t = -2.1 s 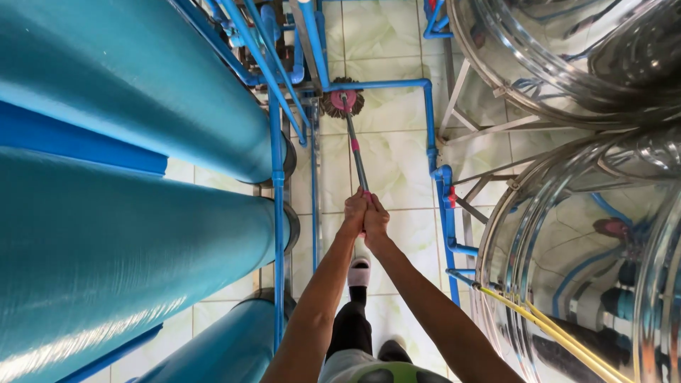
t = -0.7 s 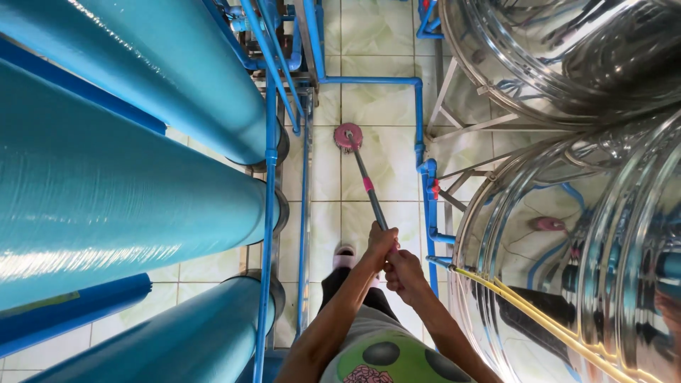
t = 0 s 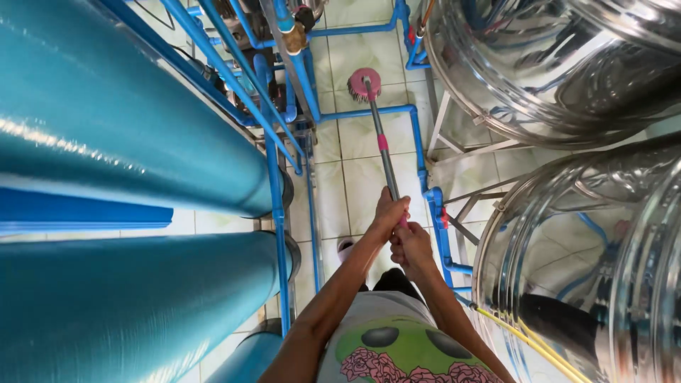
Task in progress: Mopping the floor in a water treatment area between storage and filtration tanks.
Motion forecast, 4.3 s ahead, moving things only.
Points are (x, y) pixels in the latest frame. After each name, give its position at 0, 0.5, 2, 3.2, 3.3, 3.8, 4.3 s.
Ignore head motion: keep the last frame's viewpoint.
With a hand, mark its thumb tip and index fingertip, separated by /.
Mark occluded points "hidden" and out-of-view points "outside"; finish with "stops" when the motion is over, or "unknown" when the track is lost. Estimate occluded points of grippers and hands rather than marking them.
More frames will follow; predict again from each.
pink spin mop with metal handle: (382, 143) (384, 88) (384, 63) (384, 68) (390, 56) (387, 72) (387, 51)
left hand: (409, 198)/(400, 194) (391, 127)/(393, 140) (377, 101)/(379, 107) (368, 111)/(369, 111) (371, 98)/(372, 98) (375, 119)/(375, 130) (367, 100)/(367, 100)
right hand: (397, 230)/(399, 229) (388, 133)/(385, 143) (380, 114)/(378, 109) (372, 122)/(373, 121) (378, 105)/(375, 105) (374, 120)/(367, 121) (382, 105)/(374, 118)

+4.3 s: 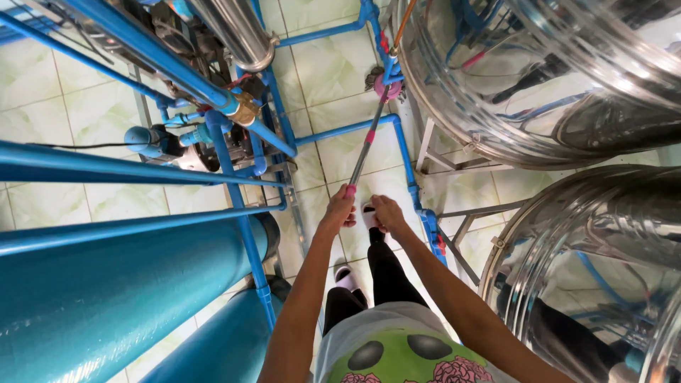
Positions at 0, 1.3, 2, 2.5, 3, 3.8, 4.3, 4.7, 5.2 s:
pink spin mop with metal handle: (370, 136) (389, 159) (390, 158) (384, 155) (375, 132) (340, 122) (345, 76) (349, 149) (301, 85)
left hand: (355, 194)/(355, 188) (347, 214)/(357, 182) (347, 210)/(354, 177) (344, 197)/(348, 173) (336, 183)/(335, 157) (354, 171)/(350, 170) (373, 135)/(363, 131) (406, 181)/(400, 185) (336, 117)/(337, 121)
right hand: (372, 196)/(365, 206) (365, 182)/(364, 185) (356, 180)/(359, 179) (349, 176)/(351, 175) (342, 160)/(341, 158) (358, 171)/(353, 175) (372, 125)/(365, 127) (408, 190)/(397, 192) (337, 122)/(329, 119)

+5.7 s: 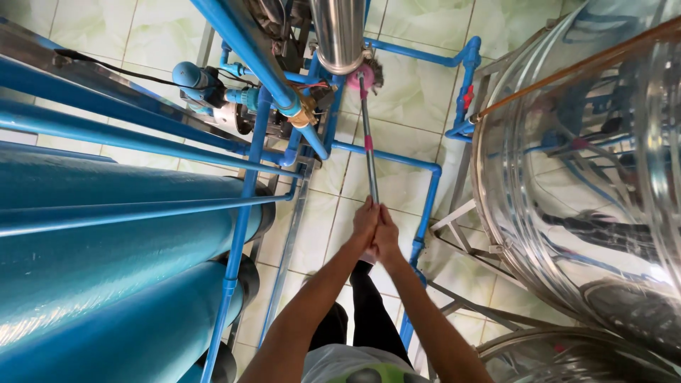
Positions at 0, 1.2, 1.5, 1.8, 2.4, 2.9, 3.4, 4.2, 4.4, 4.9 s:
pink spin mop with metal handle: (368, 143) (377, 191) (383, 128) (386, 125) (381, 222) (374, 230) (391, 162) (403, 100) (404, 112) (404, 178)
left hand: (377, 203)/(371, 195) (405, 244)/(387, 226) (397, 179)/(385, 163) (399, 177)/(386, 158) (387, 269)/(382, 247) (377, 274)/(381, 275) (392, 200)/(394, 206) (402, 139)/(399, 146) (401, 154)/(399, 158) (392, 220)/(395, 230)
right hand: (378, 213)/(381, 202) (404, 265)/(400, 251) (397, 190)/(400, 177) (397, 188)/(399, 176) (383, 280)/(378, 280) (376, 267)/(370, 263) (390, 204)/(387, 197) (400, 142)/(396, 140) (400, 158)/(394, 153) (394, 224)/(388, 218)

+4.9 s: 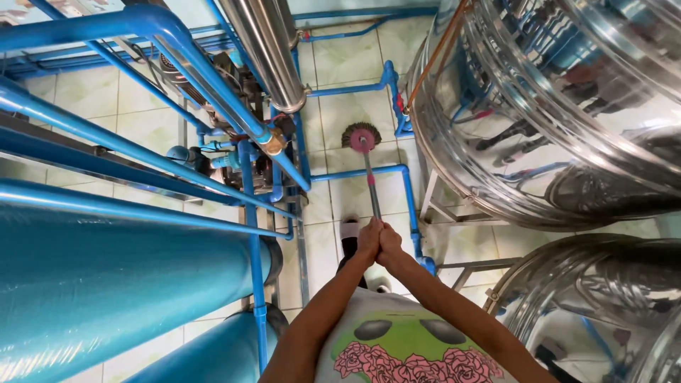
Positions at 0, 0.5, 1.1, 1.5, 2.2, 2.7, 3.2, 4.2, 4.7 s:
pink spin mop with metal handle: (370, 180) (370, 132) (375, 141) (388, 174) (390, 130) (386, 145) (363, 80) (346, 12) (340, 41)
left hand: (377, 218)/(384, 226) (377, 171)/(378, 173) (383, 180)/(387, 187) (394, 212)/(399, 222) (389, 177)/(392, 185) (401, 179)/(401, 182) (398, 134)/(395, 131) (364, 42)/(365, 44) (368, 72)/(366, 77)
right hand: (381, 221)/(374, 220) (378, 169)/(374, 171) (382, 184)/(378, 180) (394, 216)/(387, 216) (390, 174)/(386, 176) (395, 187)/(392, 180) (395, 144)/(390, 135) (366, 56)/(364, 52) (371, 89)/(369, 88)

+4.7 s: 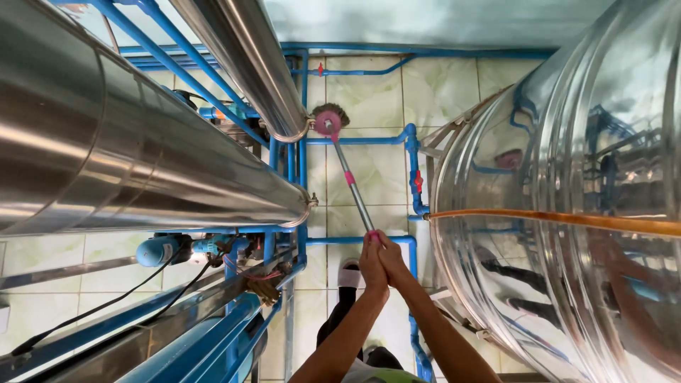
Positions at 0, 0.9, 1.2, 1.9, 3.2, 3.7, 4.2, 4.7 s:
pink spin mop with metal handle: (349, 178) (348, 171) (350, 132) (408, 124) (381, 161) (383, 168) (382, 246) (385, 320)
left hand: (373, 239)/(371, 232) (377, 222)/(374, 213) (375, 179)/(376, 173) (407, 168)/(412, 166) (385, 218)/(386, 210) (389, 219)/(392, 224) (409, 315)/(407, 305) (404, 376)/(406, 380)
right hand: (375, 240)/(374, 230) (381, 221)/(378, 213) (374, 185)/(373, 173) (409, 164)/(405, 162) (387, 217)/(386, 209) (393, 228)/(391, 222) (406, 337)/(404, 317) outside

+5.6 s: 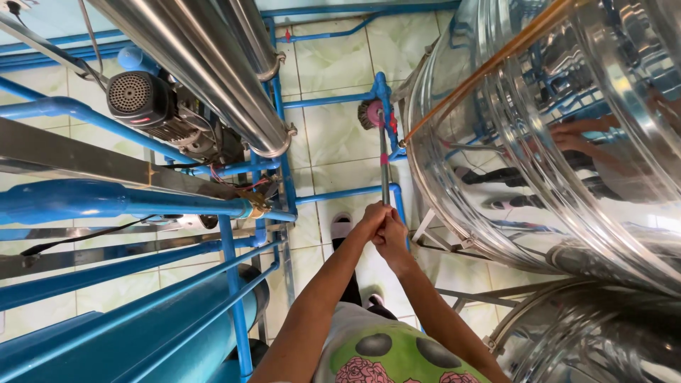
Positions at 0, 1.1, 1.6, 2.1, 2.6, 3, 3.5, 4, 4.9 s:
pink spin mop with metal handle: (384, 160) (331, 211) (324, 183) (332, 179) (338, 188) (344, 179) (342, 92) (319, 50) (323, 55)
left hand: (390, 206)/(391, 209) (366, 248)/(371, 249) (355, 221)/(360, 225) (367, 217)/(372, 223) (373, 231)/(374, 235) (394, 226)/(389, 228) (388, 159)/(382, 159) (339, 84)/(342, 85) (337, 97)/(338, 96)
right hand: (386, 211)/(385, 207) (368, 263)/(361, 258) (356, 226)/(349, 223) (370, 228)/(363, 224) (369, 238)/(364, 233) (387, 234)/(384, 233) (383, 168)/(375, 156) (343, 88)/(340, 94) (343, 105)/(340, 103)

